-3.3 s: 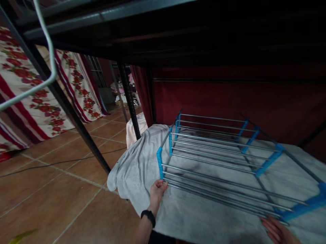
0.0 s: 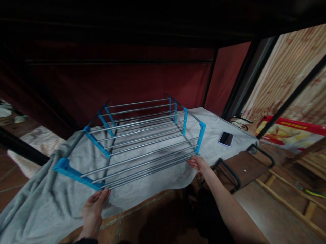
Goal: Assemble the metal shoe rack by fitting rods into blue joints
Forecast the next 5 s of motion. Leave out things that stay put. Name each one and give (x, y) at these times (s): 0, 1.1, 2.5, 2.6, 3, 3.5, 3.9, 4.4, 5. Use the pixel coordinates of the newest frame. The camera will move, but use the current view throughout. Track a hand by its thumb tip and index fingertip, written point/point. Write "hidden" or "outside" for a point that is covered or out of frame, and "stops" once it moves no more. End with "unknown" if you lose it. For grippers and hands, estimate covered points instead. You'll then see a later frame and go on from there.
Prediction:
left hand: (107, 191)/(103, 192) (108, 191)/(102, 191) (105, 195)/(102, 195) (107, 194)/(104, 194) (111, 192)/(109, 193) (115, 189)/(112, 192) (117, 187)/(115, 188) (116, 189)/(114, 191) (126, 186)/(125, 190)

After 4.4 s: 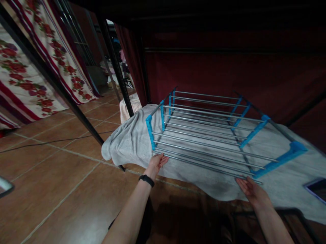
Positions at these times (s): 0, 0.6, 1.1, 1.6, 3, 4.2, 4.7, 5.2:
left hand: (164, 154)/(163, 155) (171, 156)/(170, 159) (165, 160)/(167, 160) (168, 160)/(170, 159) (161, 158)/(163, 156) (159, 155)/(159, 152) (164, 156)/(164, 153) (165, 156)/(167, 154)

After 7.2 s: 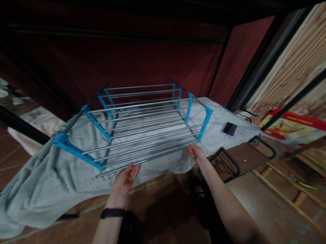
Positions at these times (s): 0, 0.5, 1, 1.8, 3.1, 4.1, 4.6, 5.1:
silver metal rod: (154, 157) (155, 157) (159, 157) (160, 156) (160, 156) (147, 159) (93, 153) (133, 137)
left hand: (132, 168)/(132, 165) (134, 166)/(132, 165) (132, 165)/(131, 165) (132, 166)/(130, 165) (132, 166)/(131, 164) (139, 163)/(138, 162) (141, 159)/(142, 155) (145, 162)/(144, 156)
right hand: (189, 146)/(192, 146) (190, 147)/(192, 147) (191, 148)/(192, 147) (192, 148)/(192, 147) (191, 147)/(192, 147) (182, 148)/(185, 148) (163, 164)/(158, 172) (173, 155)/(170, 158)

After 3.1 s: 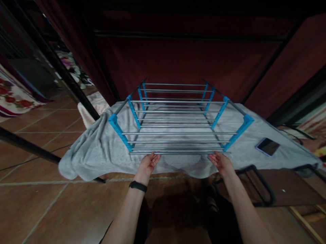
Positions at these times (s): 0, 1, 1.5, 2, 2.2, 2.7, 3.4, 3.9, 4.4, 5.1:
silver metal rod: (181, 153) (169, 152) (132, 134) (163, 128) (190, 133) (175, 154) (174, 153) (180, 155) stops
left hand: (154, 154)/(154, 152) (162, 153)/(161, 153) (167, 150)/(168, 147) (170, 154)/(169, 148) (174, 160)/(173, 154) (164, 158)/(168, 154) (150, 156)/(153, 154) (142, 156)/(144, 156) (142, 157)/(143, 154) (137, 153)/(138, 153)
right hand: (215, 153)/(216, 153) (205, 151)/(208, 153) (184, 161)/(178, 168) (197, 155)/(193, 157) (202, 151)/(197, 150) (207, 149)/(205, 147) (207, 152)/(210, 153) (210, 155)/(211, 154) stops

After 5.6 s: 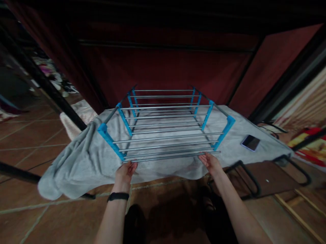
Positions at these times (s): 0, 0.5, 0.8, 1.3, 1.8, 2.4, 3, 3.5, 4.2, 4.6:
left hand: (132, 163)/(130, 162) (130, 162)/(129, 161) (130, 163)/(129, 161) (129, 164)/(128, 161) (136, 162)/(136, 160) (145, 163)/(146, 165) (144, 165)/(148, 166) (143, 164)/(148, 165) (130, 165)/(135, 165) (126, 166)/(128, 164)
right hand: (204, 154)/(207, 154) (206, 152)/(207, 152) (206, 153)/(207, 152) (209, 152)/(210, 151) (210, 154)/(211, 153) (213, 155)/(212, 153) (213, 155)/(212, 154) (212, 155)/(212, 153) (210, 154)/(212, 153) (210, 154)/(211, 153)

